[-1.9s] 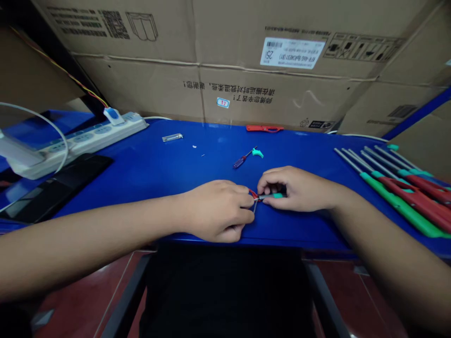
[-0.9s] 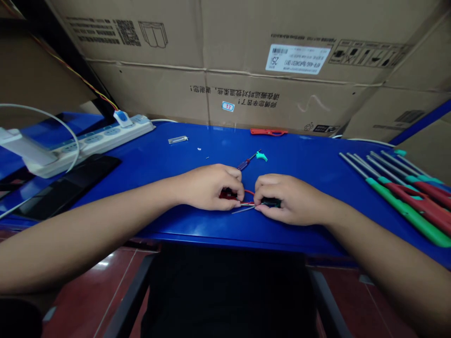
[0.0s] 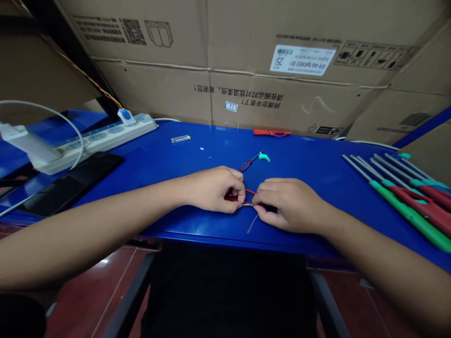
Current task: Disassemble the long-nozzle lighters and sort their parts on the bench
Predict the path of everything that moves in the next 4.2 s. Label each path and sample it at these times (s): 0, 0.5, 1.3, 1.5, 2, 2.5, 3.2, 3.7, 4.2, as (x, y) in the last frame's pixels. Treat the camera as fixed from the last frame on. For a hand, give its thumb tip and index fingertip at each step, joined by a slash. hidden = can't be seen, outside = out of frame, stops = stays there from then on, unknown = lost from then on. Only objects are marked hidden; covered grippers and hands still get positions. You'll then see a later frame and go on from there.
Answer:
left hand: (239, 205)/(242, 208) (236, 207)/(242, 208) (237, 208)/(243, 208) (236, 207)/(243, 209) (236, 207)/(243, 209) (238, 209)/(241, 206) (240, 208)/(250, 204) (240, 207)/(263, 204) (240, 207)/(264, 206)
right hand: (259, 206)/(258, 210) (259, 206)/(258, 210) (260, 203)/(258, 206) (261, 203)/(256, 206) (261, 204)/(254, 206) (270, 208)/(260, 202) (273, 199)/(262, 201) (273, 199)/(262, 204) (270, 201)/(265, 205)

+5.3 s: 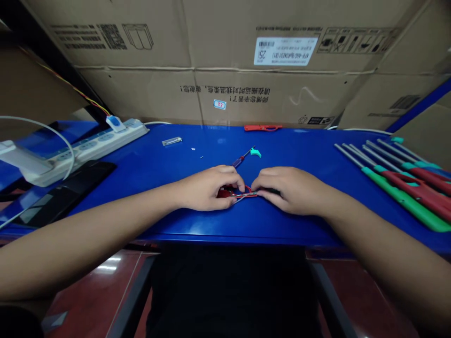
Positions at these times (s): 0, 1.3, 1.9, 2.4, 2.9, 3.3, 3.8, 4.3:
left hand: (234, 200)/(245, 193) (230, 205)/(233, 202) (232, 207)/(236, 205) (233, 208)/(239, 201) (233, 208)/(241, 199) (235, 209)/(241, 201) (233, 211)/(243, 204) (229, 202)/(233, 201)
right hand: (260, 193)/(254, 196) (248, 202)/(252, 203) (251, 198)/(252, 199) (253, 195)/(253, 197) (255, 195)/(253, 197) (253, 195)/(253, 197) (252, 198)/(249, 201) (259, 187)/(251, 190)

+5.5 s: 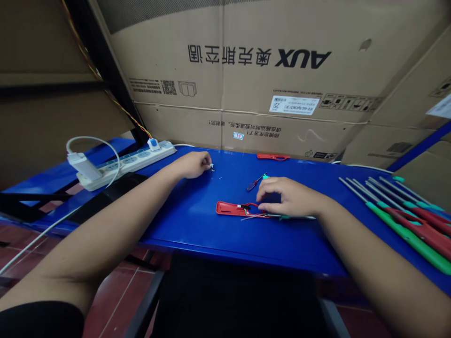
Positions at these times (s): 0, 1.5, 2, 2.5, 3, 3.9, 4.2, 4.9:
clear lighter fuel tank: (208, 165) (237, 188) (236, 195) (235, 196) (236, 197) (244, 194) stops
left hand: (208, 166)/(209, 164) (242, 191)/(242, 192) (242, 201)/(243, 198) (241, 202)/(243, 200) (241, 202)/(243, 201) (249, 198)/(255, 191) stops
right hand: (261, 206)/(259, 203) (257, 201)/(256, 204) (254, 213)/(252, 217) (256, 198)/(254, 200) (255, 200)/(252, 202) (257, 185)/(252, 183) (256, 182)/(253, 185) (259, 189)/(256, 190)

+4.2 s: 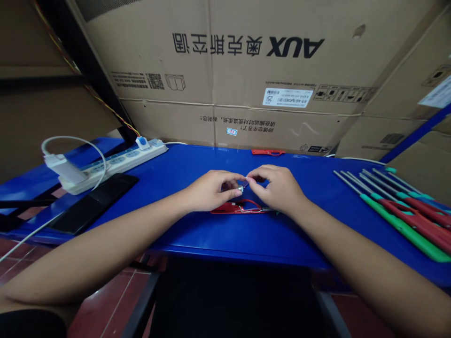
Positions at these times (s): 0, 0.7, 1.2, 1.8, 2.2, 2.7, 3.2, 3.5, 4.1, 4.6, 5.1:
clear lighter fuel tank: (235, 189) (237, 191) (237, 189) (237, 187) (237, 190) (237, 191) (233, 188) (231, 198) (229, 206) (230, 198) (232, 198)
left hand: (241, 193)/(248, 183) (241, 195)/(250, 186) (240, 194)/(245, 187) (241, 190)/(245, 187) (240, 191)/(244, 189) (235, 191)/(241, 193) (234, 191)/(237, 190) (234, 202)/(235, 199) (233, 214)/(235, 209) (237, 203)/(237, 200) (236, 203)/(237, 202)
right hand: (250, 179)/(247, 182) (253, 185)/(250, 187) (251, 181)/(249, 184) (251, 183)/(248, 188) (250, 185)/(247, 189) (248, 187)/(244, 193) (249, 189)/(248, 191) (245, 213)/(246, 211) (246, 208)/(245, 207) (246, 204)/(246, 208) (246, 204)/(244, 207)

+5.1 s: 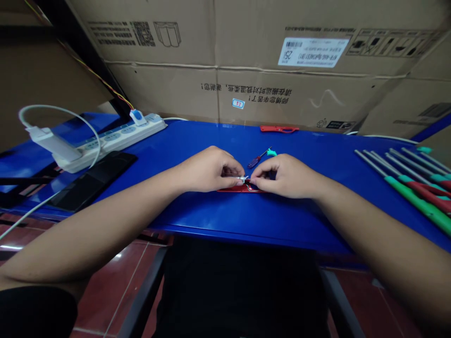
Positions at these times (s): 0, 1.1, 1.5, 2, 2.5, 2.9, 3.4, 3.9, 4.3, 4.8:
clear lighter fuel tank: (238, 178) (240, 179) (241, 179) (241, 178) (242, 177) (243, 176) (243, 176) (240, 184) (231, 184) (229, 187)
left hand: (243, 184)/(244, 182) (244, 184)/(245, 184) (244, 184)/(246, 183) (244, 182)/(247, 181) (246, 181)/(248, 180) (248, 180)/(248, 180) (248, 182)/(249, 182) (246, 190)/(245, 187) (239, 166)/(234, 169) (237, 181)/(234, 182)
right hand: (254, 184)/(251, 188) (255, 185)/(255, 188) (254, 184)/(255, 187) (254, 181)/(251, 185) (252, 178)/(250, 184) (254, 178)/(253, 183) (253, 177)/(251, 183) (255, 181)/(248, 180) (253, 184)/(249, 188) (247, 185)/(242, 187)

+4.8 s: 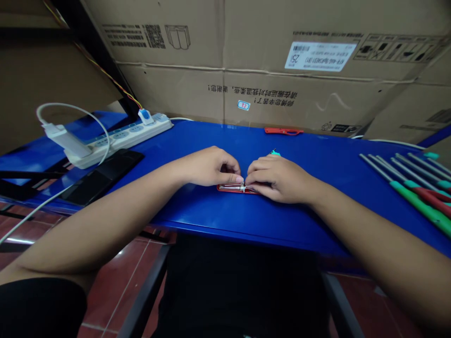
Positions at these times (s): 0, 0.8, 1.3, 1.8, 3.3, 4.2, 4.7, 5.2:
clear lighter fuel tank: (233, 187) (234, 215) stops
green plastic lighter trigger: (276, 153) (276, 154) (259, 171) (249, 178) (253, 189) (256, 192) (254, 188) (249, 189)
left hand: (242, 181)/(239, 182) (244, 215)/(239, 203) (257, 175)/(255, 170) (253, 170)/(242, 181) (244, 186)/(246, 188) (241, 187)/(259, 192) (244, 186)/(256, 184) (243, 185)/(251, 186)
right hand: (251, 185)/(246, 187) (277, 158)/(277, 151) (258, 172)/(257, 167) (262, 184)/(257, 186) (260, 196)/(260, 198) (276, 202)/(271, 202) (264, 193)/(261, 199) (259, 192)/(256, 197)

